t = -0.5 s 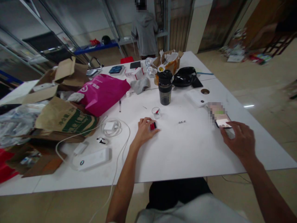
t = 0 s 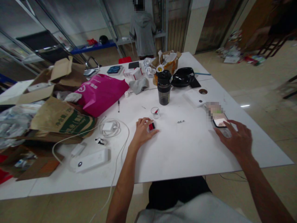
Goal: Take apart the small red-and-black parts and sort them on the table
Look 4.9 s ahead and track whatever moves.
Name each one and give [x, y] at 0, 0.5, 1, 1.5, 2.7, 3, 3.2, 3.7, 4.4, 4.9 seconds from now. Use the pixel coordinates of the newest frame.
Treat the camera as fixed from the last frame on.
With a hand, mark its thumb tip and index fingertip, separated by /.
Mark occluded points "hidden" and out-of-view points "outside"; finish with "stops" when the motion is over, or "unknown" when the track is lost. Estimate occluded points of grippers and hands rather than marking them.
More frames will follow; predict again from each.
small black plug: hidden hidden hidden hidden [146, 110] [138, 118] [135, 123] [137, 120] [139, 122] [141, 122]
left hand: [158, 130]/[155, 122] [154, 125]/[151, 120] [152, 115]/[152, 113] [157, 112]/[155, 115] [141, 103]/[141, 109] [134, 111]/[136, 118] [131, 110]/[134, 120] [137, 113]/[139, 117] [142, 116]/[142, 119] [144, 118]/[141, 122]
right hand: [217, 129]/[223, 123] [217, 129]/[223, 125] [217, 129]/[222, 125] [217, 129]/[222, 125] [217, 129]/[223, 123] [216, 129]/[223, 123] [216, 129]/[224, 121] [214, 129]/[227, 116] [216, 129]/[222, 122] [216, 129]/[222, 125]

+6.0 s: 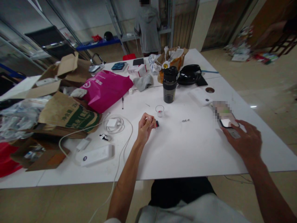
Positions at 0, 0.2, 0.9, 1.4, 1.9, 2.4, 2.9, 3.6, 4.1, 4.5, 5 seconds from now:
small black plug: hidden hidden hidden hidden [152, 121] [153, 122] [152, 121] [151, 121] [168, 125] [187, 138] [190, 139]
left hand: [152, 117]/[150, 121] [154, 118]/[149, 122] [154, 117]/[158, 122] [158, 120]/[152, 123] [151, 114]/[157, 119] [151, 115]/[153, 120] [155, 118]/[151, 122] [150, 115]/[152, 118] [173, 126]/[175, 121] [189, 141]/[192, 139] [191, 139]/[187, 147]
right hand: [224, 129]/[228, 125] [224, 128]/[229, 125] [224, 129]/[229, 125] [221, 128]/[236, 117] [220, 127]/[235, 116] [220, 127]/[236, 115] [219, 125]/[230, 114] [219, 125]/[232, 114] [209, 128]/[210, 123] [189, 136]/[190, 145] [192, 140]/[190, 140]

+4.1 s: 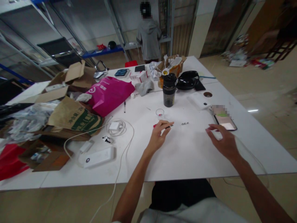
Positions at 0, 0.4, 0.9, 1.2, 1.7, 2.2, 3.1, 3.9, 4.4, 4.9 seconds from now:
small black plug: [168, 127] [186, 140] [189, 141] [193, 142] [202, 151] [215, 156] [160, 136] [163, 124] stops
left hand: [172, 128]/[174, 123] [188, 143]/[191, 141] [189, 141]/[186, 148] [193, 144]/[188, 148] [204, 148]/[202, 156] [219, 157]/[214, 162] [167, 139]/[158, 132] [167, 130]/[164, 121] [164, 130]/[162, 122] [163, 130]/[160, 122]
right hand: [207, 130]/[208, 126] [188, 138]/[189, 146] [190, 142]/[189, 142] [193, 145]/[193, 143] [206, 149]/[206, 148] [227, 139]/[228, 137] [229, 134]/[229, 130] [229, 134]/[229, 129] [229, 134]/[229, 129] [230, 129]/[230, 126]

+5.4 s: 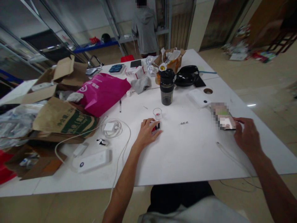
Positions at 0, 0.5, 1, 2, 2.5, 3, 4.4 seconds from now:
right hand: [235, 124]/[234, 120] [235, 124]/[234, 120] [234, 121]/[235, 117] [233, 122]/[234, 119] [199, 123]/[199, 123] [189, 123]/[189, 122] [193, 121]/[191, 119]

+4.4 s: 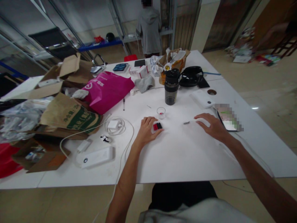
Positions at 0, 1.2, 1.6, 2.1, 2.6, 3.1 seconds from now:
small red plug: [161, 114] hidden [148, 112] [147, 120] [152, 123] hidden
left hand: [163, 130]/[159, 121] [163, 113]/[163, 112] [143, 109]/[145, 111] [146, 113]/[152, 118] [151, 116]/[154, 122] [156, 120]/[155, 126]
right hand: [197, 121]/[195, 120] [232, 137]/[235, 128] [230, 135]/[233, 129] stops

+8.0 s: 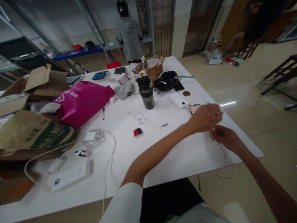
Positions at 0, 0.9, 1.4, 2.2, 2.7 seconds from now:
white charging cable: [224, 152] [218, 135] [217, 136] hidden hidden
left hand: [220, 117]/[217, 116] [199, 102]/[195, 102] [199, 102]/[195, 103] [170, 116]/[172, 121] [111, 125]/[116, 132]
right hand: [210, 129]/[210, 130] [209, 130]/[208, 131] [209, 129]/[208, 131] [200, 128]/[209, 116] [200, 128]/[208, 116]

